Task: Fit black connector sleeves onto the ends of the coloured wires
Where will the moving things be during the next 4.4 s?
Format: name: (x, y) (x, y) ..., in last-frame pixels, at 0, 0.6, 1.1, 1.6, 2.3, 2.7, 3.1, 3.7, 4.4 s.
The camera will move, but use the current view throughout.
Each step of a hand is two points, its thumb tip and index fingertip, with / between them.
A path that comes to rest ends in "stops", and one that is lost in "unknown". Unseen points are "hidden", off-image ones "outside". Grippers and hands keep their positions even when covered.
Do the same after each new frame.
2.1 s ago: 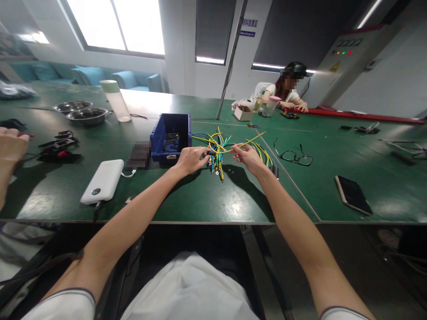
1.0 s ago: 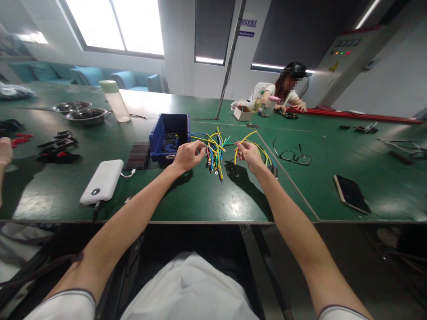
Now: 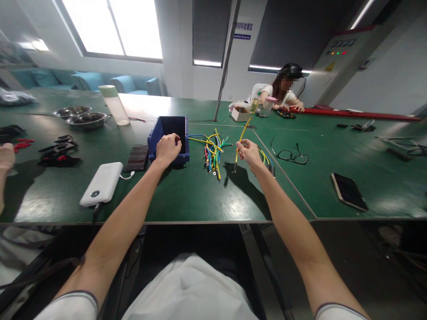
yellow wire with black sleeve: (242, 137) (246, 144) (251, 150) (256, 151) (257, 152) (258, 151) (257, 152) stops
left hand: (180, 141)/(179, 140) (183, 147)/(180, 147) (184, 147)/(178, 152) (182, 147)/(177, 151) (178, 151)/(182, 150) (178, 151)/(181, 151) (178, 152)/(182, 151) (178, 148)/(182, 143) (177, 137)/(178, 132)
right hand: (235, 142)/(238, 144) (244, 147)/(245, 146) (250, 152)/(252, 152) (254, 154)/(258, 154) (257, 156)/(261, 155) (257, 156)/(263, 155) unknown

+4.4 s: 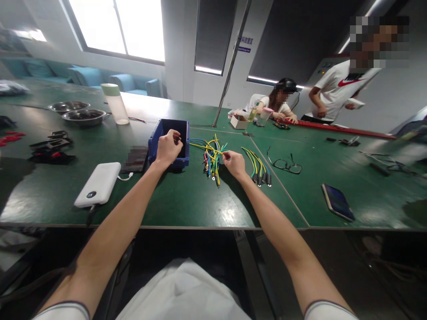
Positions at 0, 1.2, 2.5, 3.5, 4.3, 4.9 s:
green wire with ring terminal: (226, 154) (242, 147) (242, 144) (241, 147) (239, 151) (237, 152)
black connector sleeve: (178, 139) (199, 147) (210, 158) stops
left hand: (179, 141)/(180, 136) (200, 149)/(199, 147) (213, 161)/(214, 156) stops
right hand: (224, 157)/(222, 155) (244, 144)/(241, 141) (227, 155)/(220, 152) (226, 155)/(218, 152) (224, 156)/(217, 152) (222, 157)/(214, 154)

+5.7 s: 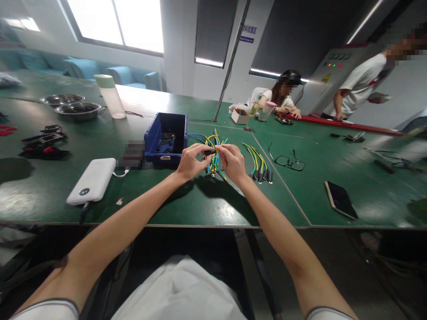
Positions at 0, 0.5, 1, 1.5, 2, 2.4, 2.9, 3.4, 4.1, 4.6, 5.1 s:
green wire with ring terminal: (236, 149) (234, 150) (233, 151) (233, 152) (233, 152) (232, 152) (230, 155) (231, 153) (230, 153) (246, 146) (260, 143)
black connector sleeve: (210, 152) (210, 152) (211, 151) (211, 152) (212, 152) (212, 153) (212, 151) (211, 152) (211, 153) (231, 140) (251, 131)
left hand: (212, 156)/(214, 151) (212, 156)/(214, 150) (212, 156)/(213, 149) (212, 156)/(213, 151) (213, 156)/(214, 151) (213, 156)/(214, 151) (213, 155)/(213, 150) (213, 156)/(213, 150) (212, 156)/(213, 151) (211, 156)/(212, 149) (213, 169)/(212, 163)
right hand: (220, 153)/(213, 148) (221, 153)/(215, 149) (221, 152)/(216, 150) (221, 152)/(216, 151) (220, 152)/(217, 152) (220, 153)/(218, 152) (220, 154)/(217, 149) (222, 152)/(216, 150) (222, 153)/(215, 151) (239, 144)/(234, 140) (264, 137)/(258, 140)

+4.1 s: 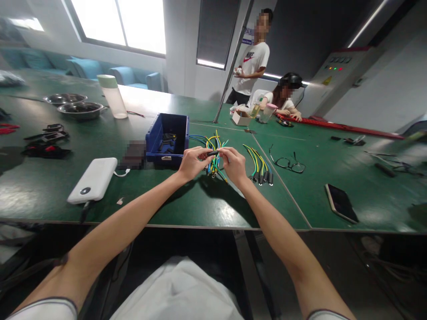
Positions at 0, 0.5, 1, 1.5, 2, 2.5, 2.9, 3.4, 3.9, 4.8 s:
green wire with ring terminal: (231, 155) (248, 148) (261, 145) (264, 162) (265, 164) (264, 162) hidden hidden hidden hidden
black connector sleeve: (212, 154) (233, 141) (252, 133) hidden hidden hidden hidden hidden hidden hidden
green wire with yellow-collared terminal: hidden hidden hidden hidden hidden hidden hidden hidden (220, 152) (208, 134)
left hand: (213, 157)/(215, 152) (212, 157)/(214, 150) (214, 170)/(213, 164) (208, 164)/(210, 161) (208, 159)/(210, 160) (209, 161)/(211, 160) (209, 161)/(211, 160) (209, 158)/(211, 155) (207, 151)/(209, 148) (188, 133)/(189, 130)
right hand: (223, 154)/(216, 152) (240, 145)/(235, 142) (266, 139)/(259, 142) (262, 165)/(264, 164) (265, 168)/(266, 167) (264, 168)/(266, 168) (243, 156)/(247, 158) (220, 157)/(222, 157) (217, 157)/(217, 152) (213, 147)/(224, 143)

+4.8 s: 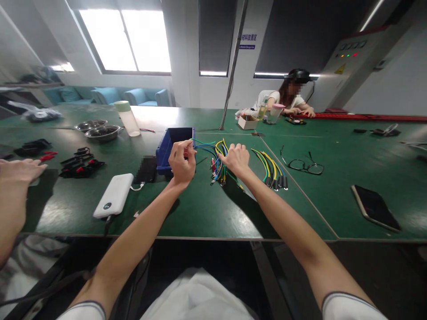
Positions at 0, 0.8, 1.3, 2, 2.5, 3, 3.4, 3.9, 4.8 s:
green wire with yellow-collared terminal: (212, 144) (210, 140) (222, 149) (233, 155) (230, 156) stops
black connector sleeve: hidden hidden hidden hidden hidden hidden (179, 151) (192, 156) (195, 162)
left hand: (192, 147)/(193, 144) (198, 155)/(200, 149) (207, 163)/(211, 154) (190, 142)/(194, 138) (181, 164)/(183, 160) (181, 162)/(183, 161) (182, 153)/(184, 150) (193, 159)/(196, 155) (199, 163)/(200, 160)
right hand: (219, 155)/(231, 151) (222, 159)/(220, 156) (222, 151)/(226, 139) (231, 157)/(227, 154) stops

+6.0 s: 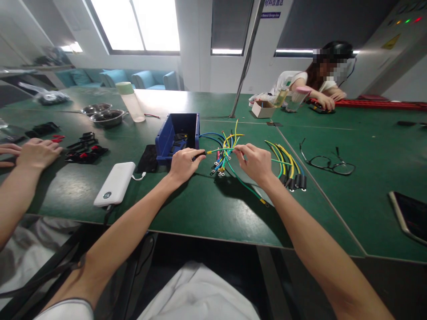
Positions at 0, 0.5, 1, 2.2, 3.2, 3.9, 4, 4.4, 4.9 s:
black connector sleeve: (199, 155) (200, 156) (203, 156) (209, 154) stops
left hand: (205, 156)/(206, 152) (207, 158)/(207, 153) (209, 159)/(211, 154) (210, 159)/(211, 153) (210, 158)/(209, 151) (184, 169)/(187, 168) (178, 174)/(181, 173) (166, 185)/(167, 185) (171, 184)/(172, 182)

